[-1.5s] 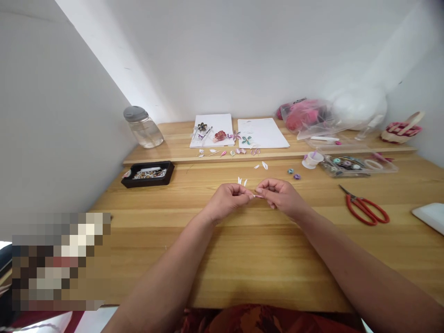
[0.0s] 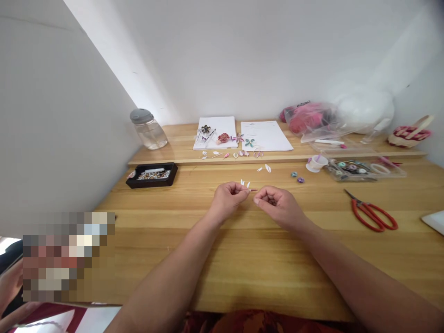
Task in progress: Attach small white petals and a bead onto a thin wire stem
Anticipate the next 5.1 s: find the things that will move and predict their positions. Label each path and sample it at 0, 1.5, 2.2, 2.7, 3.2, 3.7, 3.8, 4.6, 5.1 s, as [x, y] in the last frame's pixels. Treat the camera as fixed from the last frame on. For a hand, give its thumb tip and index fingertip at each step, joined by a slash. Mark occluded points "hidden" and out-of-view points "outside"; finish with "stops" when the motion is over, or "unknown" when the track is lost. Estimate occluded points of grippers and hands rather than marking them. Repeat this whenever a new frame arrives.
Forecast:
thin wire stem with small white petal: [252, 191] [253, 196] [254, 193] [257, 200] [255, 195] [257, 198] [257, 199] [254, 196] [255, 194]
left hand: [252, 190]/[247, 193] [252, 196]/[249, 198] [257, 192]/[250, 196] [256, 202]/[253, 204] [258, 195]/[251, 200] [260, 201]/[253, 204] [261, 201]/[254, 204] [255, 197]/[251, 200] [259, 194]/[254, 198]

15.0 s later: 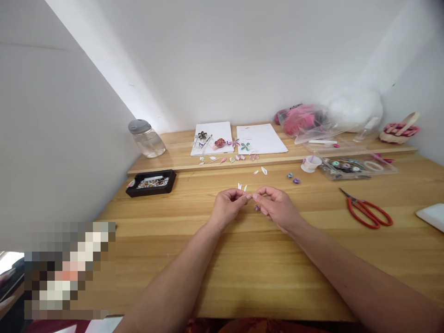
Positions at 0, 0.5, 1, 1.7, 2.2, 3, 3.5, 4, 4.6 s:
left hand: [254, 195]/[249, 198] [247, 189]/[251, 196] [253, 196]/[250, 198] [252, 194]/[248, 199] [254, 195]/[248, 198] [253, 194]/[247, 198] [253, 196]/[249, 197] [251, 192]/[246, 196] [252, 204]/[248, 207]

